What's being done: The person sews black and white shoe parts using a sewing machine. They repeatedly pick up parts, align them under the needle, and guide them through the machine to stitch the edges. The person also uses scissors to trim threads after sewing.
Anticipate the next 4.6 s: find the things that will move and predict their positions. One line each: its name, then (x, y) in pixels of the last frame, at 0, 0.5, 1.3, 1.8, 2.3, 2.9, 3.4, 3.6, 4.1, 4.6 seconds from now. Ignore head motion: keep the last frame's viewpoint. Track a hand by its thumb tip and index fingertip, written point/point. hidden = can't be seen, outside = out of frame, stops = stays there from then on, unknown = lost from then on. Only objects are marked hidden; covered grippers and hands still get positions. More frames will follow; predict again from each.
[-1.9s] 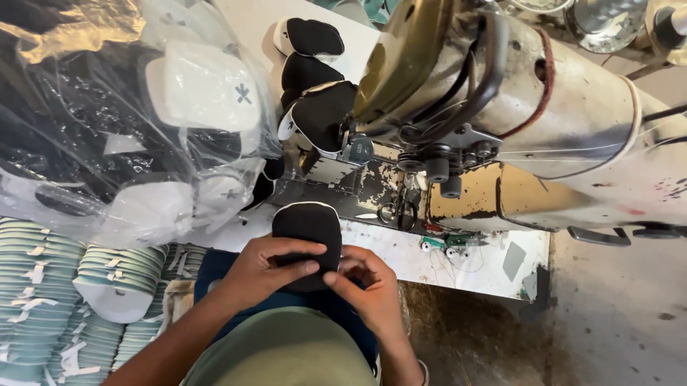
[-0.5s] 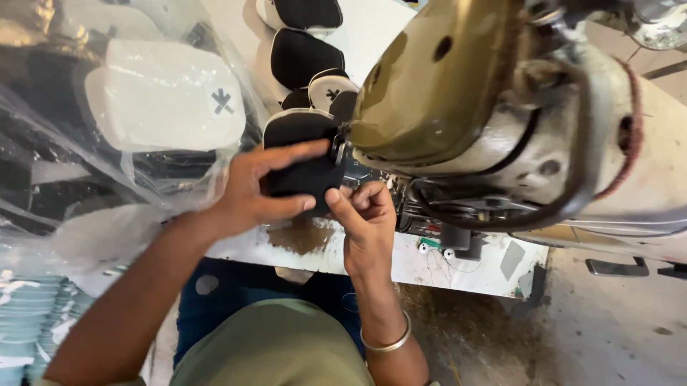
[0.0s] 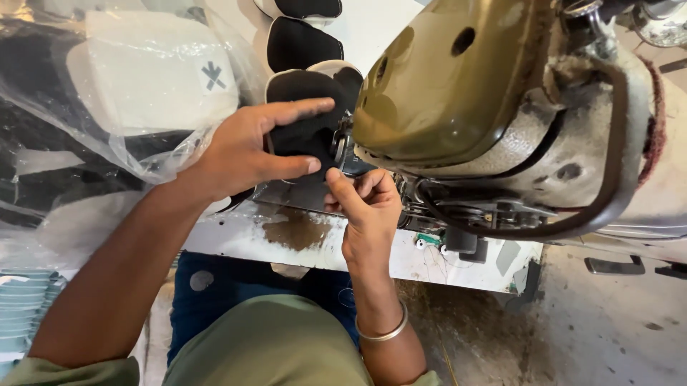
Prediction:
black and white shoe tongue piece: (309, 127) (286, 145) (301, 159) (313, 136) (323, 115) (327, 100) (311, 113) stops
black and white shoe tongue piece: hidden hidden hidden hidden hidden hidden hidden (249, 197) (274, 268) (280, 254)
left hand: (314, 171)/(332, 107) (298, 176)/(286, 139) (304, 210)/(297, 184) (328, 186)/(320, 155) (322, 158)/(328, 132) (319, 152)/(318, 106) (251, 282)/(258, 263) (252, 294)/(258, 273) (271, 280)/(277, 248) (270, 259)/(261, 220)
right hand: (338, 176)/(361, 192) (336, 177)/(366, 193) (338, 182)/(364, 194) (364, 191)/(379, 190) (562, 241)/(580, 251) (449, 115)/(434, 94) (298, 225)/(298, 217) (240, 214)/(257, 185) (309, 275)/(315, 258) (312, 275)/(313, 254)

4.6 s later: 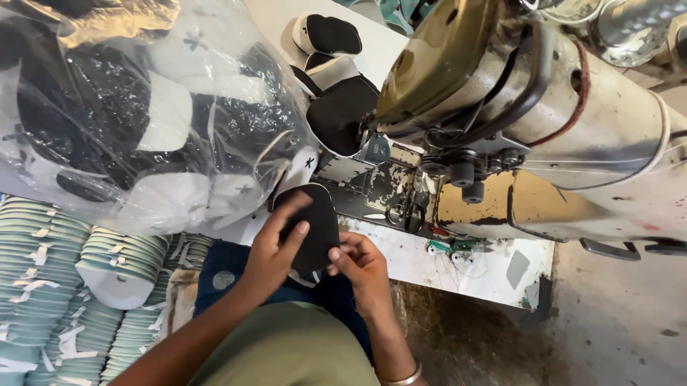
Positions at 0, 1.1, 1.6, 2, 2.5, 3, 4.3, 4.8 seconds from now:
black and white shoe tongue piece: (307, 228) (318, 233) (317, 231) (322, 236) (339, 228) (334, 239) (337, 241) (336, 177)
left hand: (301, 225)/(295, 196) (324, 251)/(331, 230) (327, 256)/(333, 229) (330, 264)/(338, 233) (333, 253)/(333, 221) (315, 231)/(327, 224) (342, 274)/(356, 237) (354, 209)/(345, 159)
right hand: (333, 251)/(333, 236) (336, 263)/(347, 249) (340, 259)/(344, 247) (346, 250)/(345, 239) (345, 250)/(349, 233) (348, 248)/(347, 239) (365, 241)/(363, 230) (360, 166)/(377, 174)

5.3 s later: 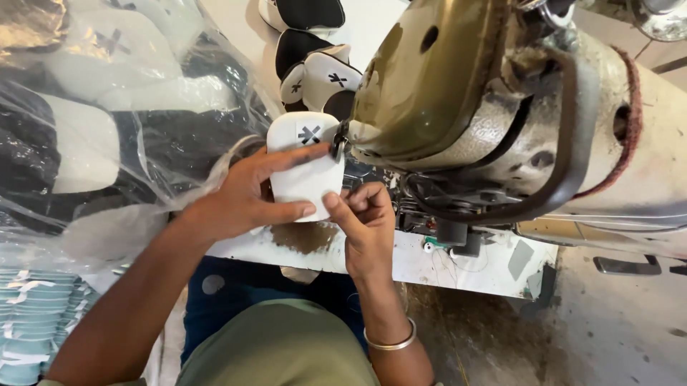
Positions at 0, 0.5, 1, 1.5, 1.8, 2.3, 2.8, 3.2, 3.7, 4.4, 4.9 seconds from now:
black and white shoe tongue piece: (306, 166) (312, 139) (284, 131) (285, 148) (290, 160) (305, 185) (308, 147) (310, 124) stops
black and white shoe tongue piece: hidden hidden hidden hidden hidden hidden hidden hidden (316, 234) (273, 261) (271, 265)
left hand: (308, 210)/(323, 147) (315, 186)/(339, 116) (317, 186)/(305, 116) (275, 168)/(263, 138) (290, 187)/(280, 156) (327, 210)/(323, 181) (324, 175)/(325, 144) (290, 200)/(275, 169) (305, 283)/(304, 245) (276, 262)/(278, 232) (275, 268)/(284, 244)
right hand: (333, 199)/(355, 202) (335, 186)/(361, 198) (341, 177)/(361, 195) (341, 179)/(370, 197) (352, 174)/(374, 196) (347, 182)/(370, 193) (559, 238)/(582, 257) (555, 244)/(597, 260) (337, 251)/(323, 236) (306, 298)/(323, 264) (304, 297)/(311, 291)

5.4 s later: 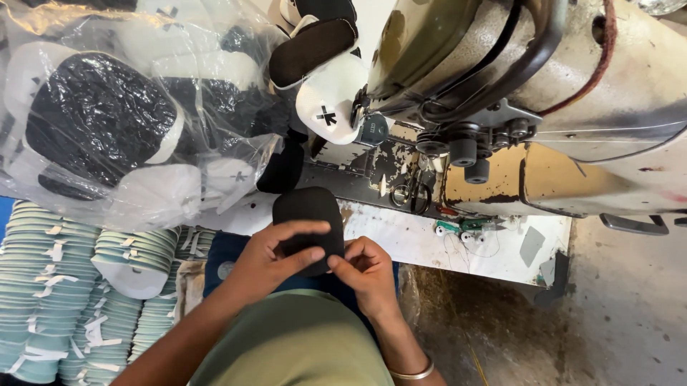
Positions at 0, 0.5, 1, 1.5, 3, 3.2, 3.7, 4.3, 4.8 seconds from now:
black and white shoe tongue piece: (308, 229) (331, 230) (340, 164) (335, 134) (314, 114) (319, 126) (326, 128) (340, 100) (334, 81)
left hand: (315, 250)/(319, 223) (336, 264)/(348, 224) (366, 196)/(353, 149) (349, 169)/(351, 116) (310, 130)/(292, 95) (320, 148)/(308, 113) (339, 165)/(336, 138) (353, 138)/(351, 105) (322, 210)/(325, 189)
right hand: (333, 261)/(348, 263) (362, 234)/(357, 221) (367, 151)/(381, 150) (361, 154)/(386, 154) (364, 140)/(386, 158) (373, 136)/(389, 156) (367, 142)/(387, 158) (575, 199)/(597, 216) (436, 155)/(451, 147)

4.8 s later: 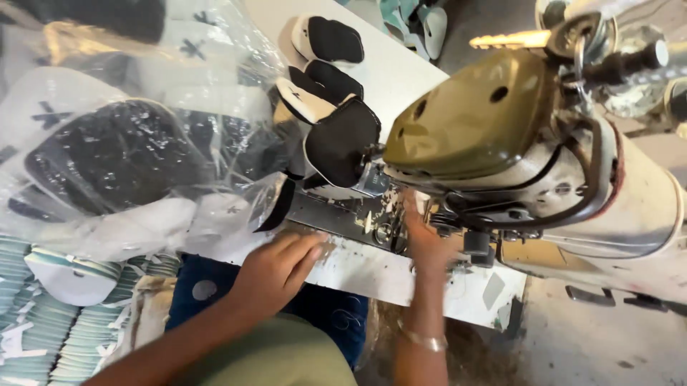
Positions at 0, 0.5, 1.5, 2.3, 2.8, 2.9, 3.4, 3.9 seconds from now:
black and white shoe tongue piece: hidden hidden (305, 281) (307, 302) (337, 224) (349, 202) (352, 168) (353, 154)
left hand: (316, 255)/(323, 234) (270, 279)/(270, 261) (294, 282)/(302, 253) (304, 321)/(318, 286) (345, 261)/(346, 218) (352, 240)/(350, 193) (341, 209)/(350, 159) (336, 198)/(366, 142)
right hand: (426, 205)/(441, 200) (384, 101)/(389, 88) (327, 298)/(337, 271) (329, 294)/(329, 277) (350, 219)/(353, 212) (359, 199)/(375, 206) (350, 205)/(369, 208) (348, 203)/(365, 212)

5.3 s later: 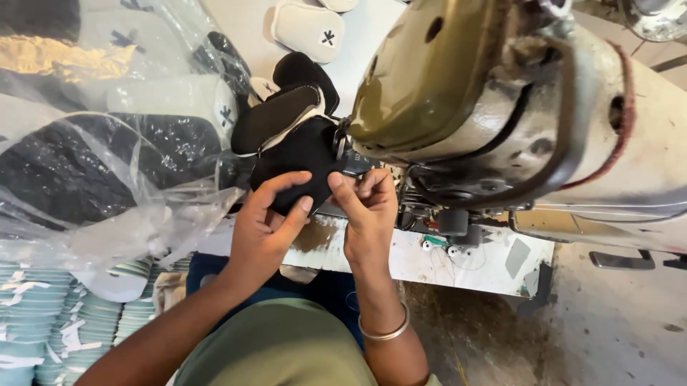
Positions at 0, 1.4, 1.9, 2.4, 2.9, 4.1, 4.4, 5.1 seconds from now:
black and white shoe tongue piece: (295, 166) (295, 130) stops
black and white shoe tongue piece: hidden hidden hidden hidden hidden (288, 266) (282, 265) (289, 281)
left hand: (306, 204)/(303, 180) (314, 271)/(319, 247) (304, 304)/(303, 288) (282, 295)/(290, 279) (269, 294)/(274, 277) (272, 259)/(271, 216) (280, 270)/(290, 248) (295, 312)/(303, 274)
right hand: (338, 179)/(364, 190) (441, 299)/(439, 266) (358, 319)/(351, 296) (345, 278)/(350, 245) (341, 187)/(361, 183) (319, 279)/(326, 248) (315, 285)/(322, 252) (325, 283)/(332, 256)

